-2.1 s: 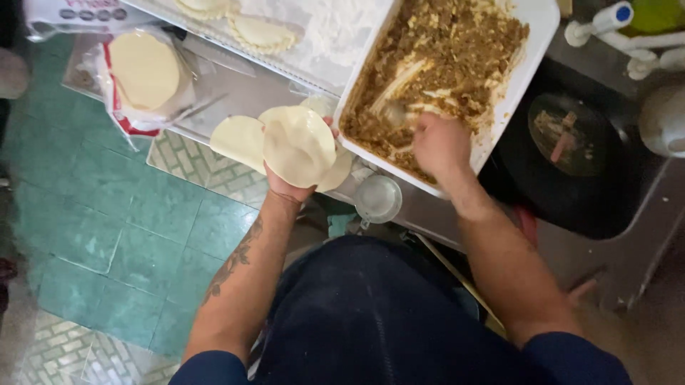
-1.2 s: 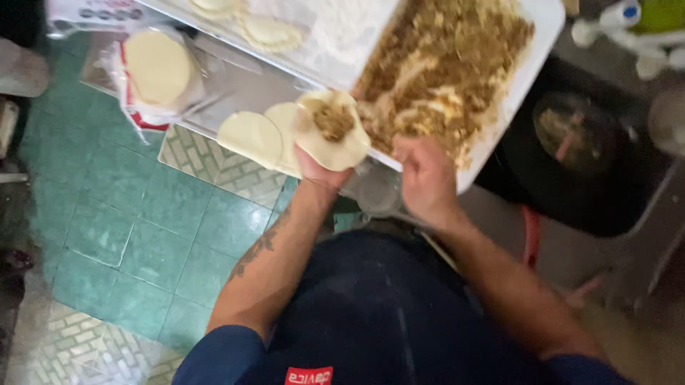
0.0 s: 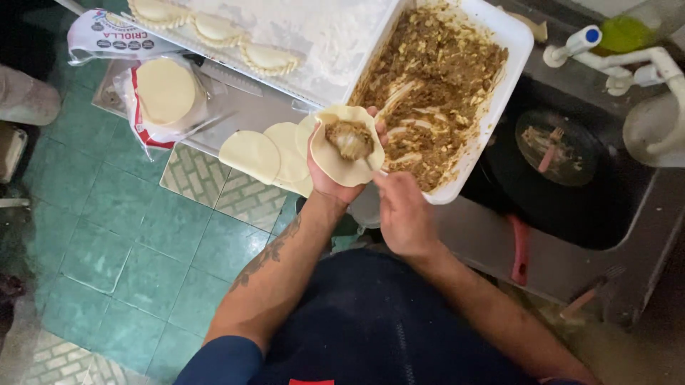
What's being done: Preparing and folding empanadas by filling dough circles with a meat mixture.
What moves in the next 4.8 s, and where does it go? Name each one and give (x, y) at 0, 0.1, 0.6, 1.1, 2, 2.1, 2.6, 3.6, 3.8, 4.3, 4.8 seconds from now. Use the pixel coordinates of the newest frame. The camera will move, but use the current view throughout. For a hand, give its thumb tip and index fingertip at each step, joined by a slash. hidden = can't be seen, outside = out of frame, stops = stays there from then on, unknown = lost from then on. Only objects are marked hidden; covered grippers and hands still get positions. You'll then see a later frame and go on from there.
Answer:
dough circle made into an empanada: (347, 144) (345, 141) (331, 160) (311, 182) (131, 285) (116, 302) (111, 314) (147, 352) (156, 356) (182, 353) (181, 315)
metal spoon: (368, 164) (365, 164) (420, 157) (436, 189) stops
left hand: (314, 119)/(364, 104) (313, 122)/(363, 107) (296, 137)/(341, 120) (257, 184)/(321, 149) (131, 327)/(174, 281) (128, 329)/(167, 283) (115, 360)/(158, 287) (106, 378)/(186, 303) outside/(190, 320) (189, 364)/(200, 321) (182, 348)/(209, 279)
right hand: (385, 187)/(377, 169) (385, 198)/(375, 176) (431, 176)/(426, 161) (354, 245)/(364, 226) (155, 343)/(199, 287) (118, 376)/(174, 303) (113, 360)/(159, 317) (120, 362)/(160, 334) (142, 361)/(170, 336) (174, 327)/(194, 326) (194, 310)/(158, 257)

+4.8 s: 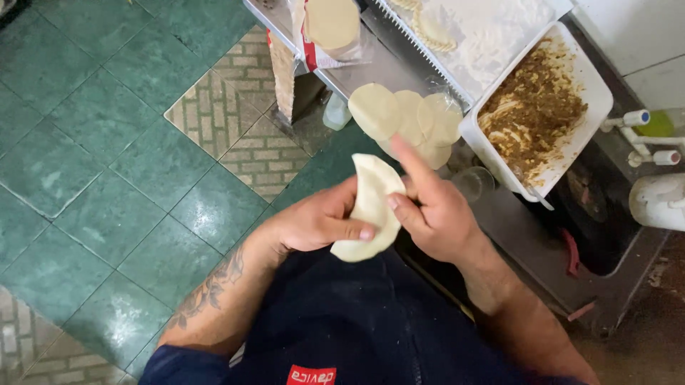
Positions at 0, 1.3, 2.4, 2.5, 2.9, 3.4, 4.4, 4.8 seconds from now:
dough circle made into an empanada: (371, 209) (351, 155) (365, 166) (369, 168) (376, 171) (377, 179) (385, 193) (389, 195)
left hand: (374, 237)/(390, 189) (377, 181)/(351, 143) (386, 221)/(372, 145) (389, 221)/(374, 148) (391, 225)/(388, 157) (387, 225)/(390, 167) (400, 235)/(403, 187) (398, 233)/(403, 194)
right hand: (391, 206)/(397, 145) (382, 221)/(400, 176) (393, 218)/(398, 206) (393, 216)/(405, 204) (396, 223)/(400, 211) (396, 224)/(400, 212) (399, 226)/(403, 215) (407, 230)/(408, 216)

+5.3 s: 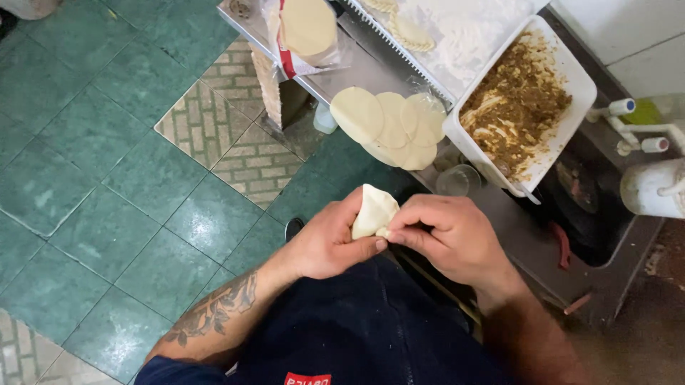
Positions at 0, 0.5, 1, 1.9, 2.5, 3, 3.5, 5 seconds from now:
dough circle made into an empanada: (374, 214) (394, 214) (466, 191) (487, 160) (436, 80) (456, 89) stops
dough circle made into an empanada: (356, 114) (356, 114) (356, 114) (356, 114) (356, 114) (356, 114) (365, 140) (324, 142)
left hand: (386, 246)/(388, 211) (411, 241)/(405, 213) (483, 215)/(472, 190) (502, 168)/(485, 172) (440, 92)/(437, 83) (433, 87)/(441, 69) (330, 173)/(331, 173) (292, 113)/(333, 112)
right hand: (392, 240)/(394, 228) (407, 234)/(410, 221) (477, 206)/(480, 197) (508, 163)/(514, 157) (471, 159)/(465, 154) (370, 149)/(385, 126) (375, 140)/(379, 135) (366, 190)/(356, 176)

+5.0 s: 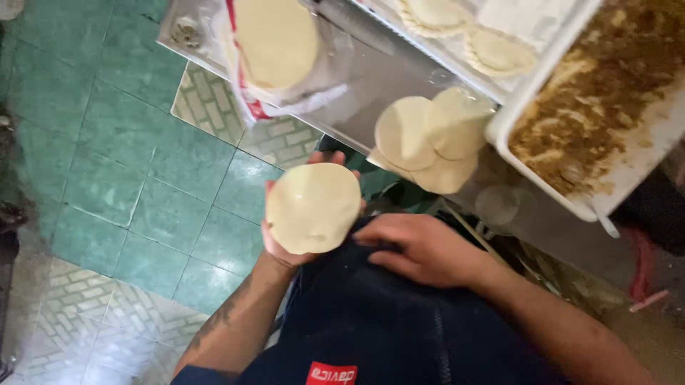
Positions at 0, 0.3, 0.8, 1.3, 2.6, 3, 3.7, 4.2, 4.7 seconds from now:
dough circle made into an empanada: (312, 207) (368, 235) (478, 236) (541, 207) (466, 156) (461, 147) (547, 135) (538, 155) (511, 159)
metal spoon: (591, 203) (591, 203) (591, 203) (591, 203) (543, 140) (508, 143) (606, 149) (575, 176) (662, 175)
left hand: (265, 179)/(318, 150) (354, 216)/(393, 171) (457, 211)/(499, 182) (499, 242)/(521, 171) (446, 132)/(482, 93) (442, 134)/(478, 98) (522, 110)/(573, 84) (512, 123)/(569, 106) (475, 142)/(537, 119)
right hand: (373, 264)/(360, 242) (494, 238)/(515, 206) (529, 254)/(548, 204) (440, 286)/(453, 210) (541, 129)/(526, 126) (517, 145)/(504, 140) (594, 189)/(605, 160) (575, 209)/(570, 183) (653, 205)/(648, 179)

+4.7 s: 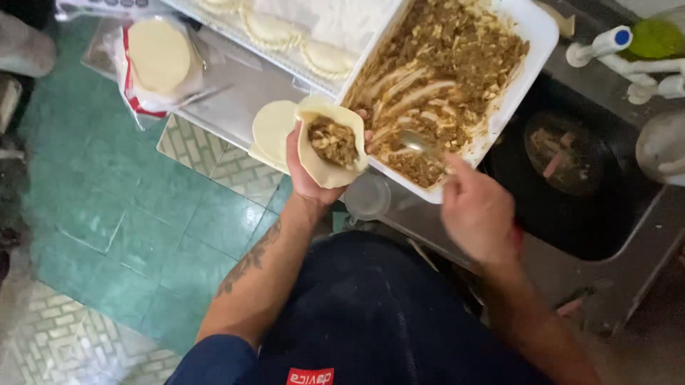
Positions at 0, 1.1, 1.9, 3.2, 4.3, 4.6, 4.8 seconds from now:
dough circle made into an empanada: (332, 143) (142, 243) (123, 280) (197, 308) (205, 240) (191, 241) (195, 240)
metal spoon: (435, 154) (426, 195) stops
left hand: (295, 126)/(346, 112) (156, 279)/(180, 214) (121, 312)/(175, 255) (210, 313)/(228, 280) (207, 254)/(219, 199) (192, 275)/(197, 201) (197, 275)/(196, 197)
right hand: (444, 183)/(437, 161) (168, 306)/(213, 256) (113, 333)/(164, 291) (172, 298)/(195, 292) (218, 265)/(200, 188) (216, 275)/(208, 198) (223, 275)/(197, 221)

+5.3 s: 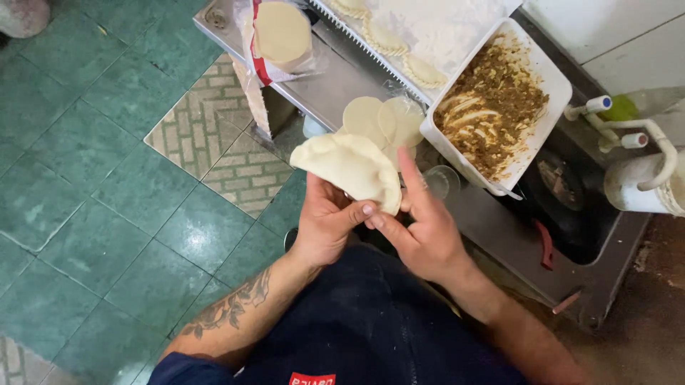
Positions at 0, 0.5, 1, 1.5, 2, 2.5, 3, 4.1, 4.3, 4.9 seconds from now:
dough circle made into an empanada: (351, 169) (351, 168) (355, 174) (358, 178) (362, 183) (367, 189) (373, 194) (377, 214) (373, 209) (375, 216)
left hand: (372, 203)/(346, 153) (374, 210)/(342, 148) (377, 219)/(350, 152) (378, 225)/(357, 153) (377, 227)/(368, 163) (381, 231)/(376, 174) (385, 233)/(384, 188) (385, 244)/(384, 208) (384, 241)/(381, 205) (387, 239)/(378, 212)
right hand: (373, 222)/(401, 151) (381, 214)/(392, 203) (383, 219)/(395, 208) (383, 215)/(395, 205) (389, 226)/(402, 209) (395, 226)/(408, 212) (397, 236)/(406, 218) (399, 248)/(395, 234) (387, 232)/(390, 222) (385, 226)/(397, 217)

